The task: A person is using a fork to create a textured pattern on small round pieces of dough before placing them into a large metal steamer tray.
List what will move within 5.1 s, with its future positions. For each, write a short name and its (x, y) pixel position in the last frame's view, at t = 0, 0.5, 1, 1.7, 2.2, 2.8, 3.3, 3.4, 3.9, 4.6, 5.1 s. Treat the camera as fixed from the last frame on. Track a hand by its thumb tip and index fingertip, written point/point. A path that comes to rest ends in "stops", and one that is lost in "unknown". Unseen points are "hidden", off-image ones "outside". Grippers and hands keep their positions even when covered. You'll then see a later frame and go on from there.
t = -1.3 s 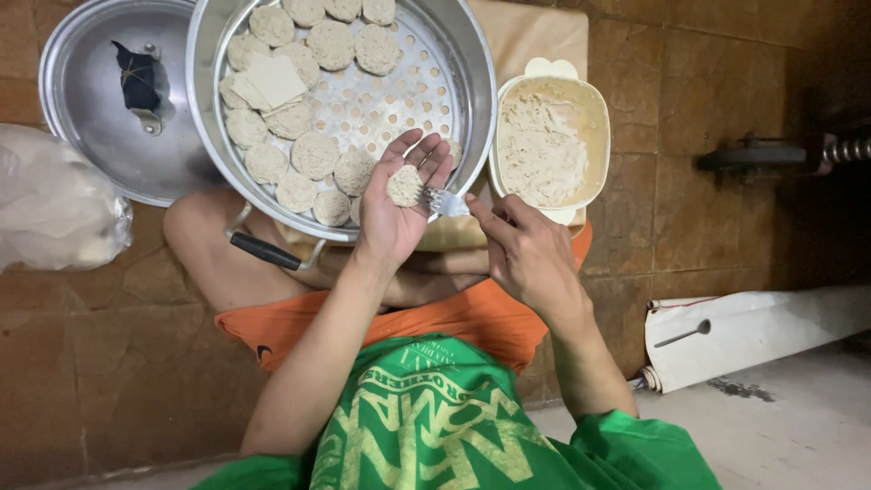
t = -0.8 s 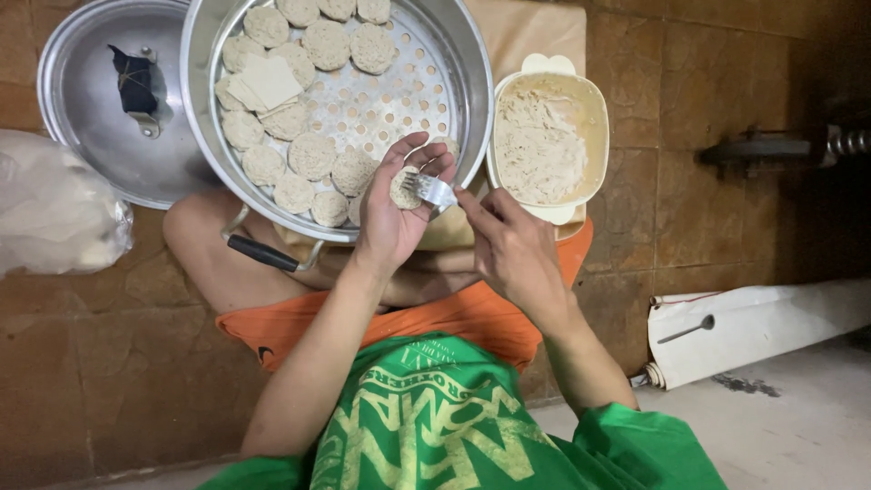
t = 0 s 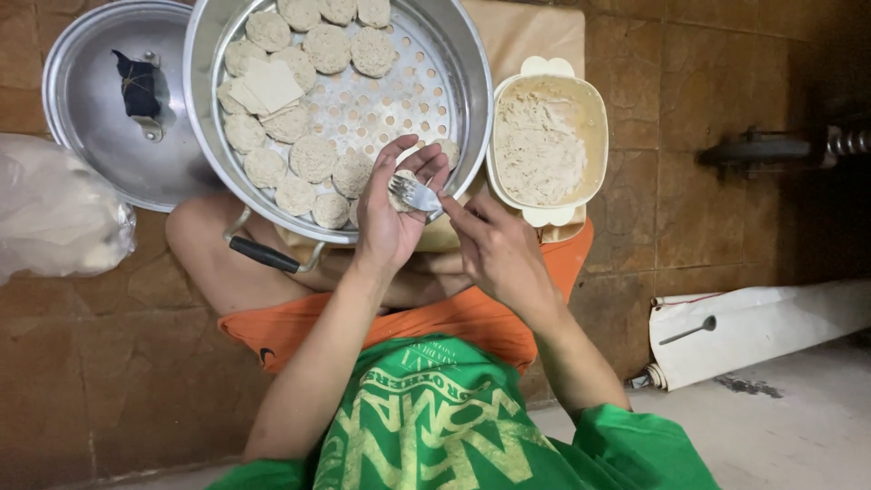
left hand: (392, 159)/(411, 141) (396, 170)/(419, 125) (397, 159)/(416, 131) (400, 167)/(420, 138) (396, 168)/(414, 135) (399, 168)/(413, 136) (396, 167)/(408, 133) (396, 170)/(412, 133) (399, 174)/(414, 138) (398, 169)/(411, 139) (401, 177)/(423, 136)
right hand: (456, 222)/(435, 203) (486, 219)/(460, 202) (461, 221)/(434, 208) (484, 221)/(460, 206) (464, 230)/(443, 210) (473, 226)/(453, 207) (462, 229)/(450, 209) (466, 226)/(452, 206) (473, 224)/(452, 210) (457, 230)/(432, 214) (482, 219)/(458, 205)

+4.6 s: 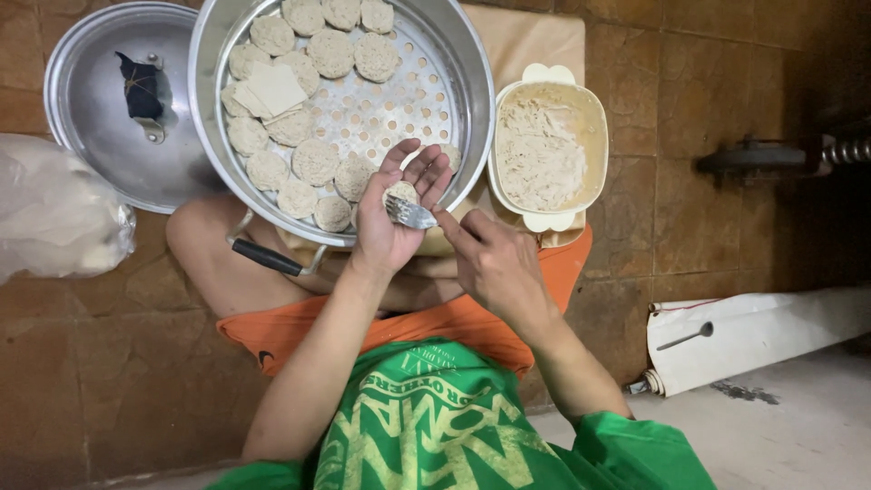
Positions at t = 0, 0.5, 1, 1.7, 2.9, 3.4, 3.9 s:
metal fork: (416, 216) (439, 212) (424, 218) (443, 207) (434, 206) (435, 219) (445, 216)
right hand: (460, 234)/(434, 219) (484, 223)/(460, 210) (463, 235)/(443, 218) (474, 229)/(461, 214) (463, 226)/(451, 209) (468, 234)/(452, 220) (479, 230)/(464, 215)

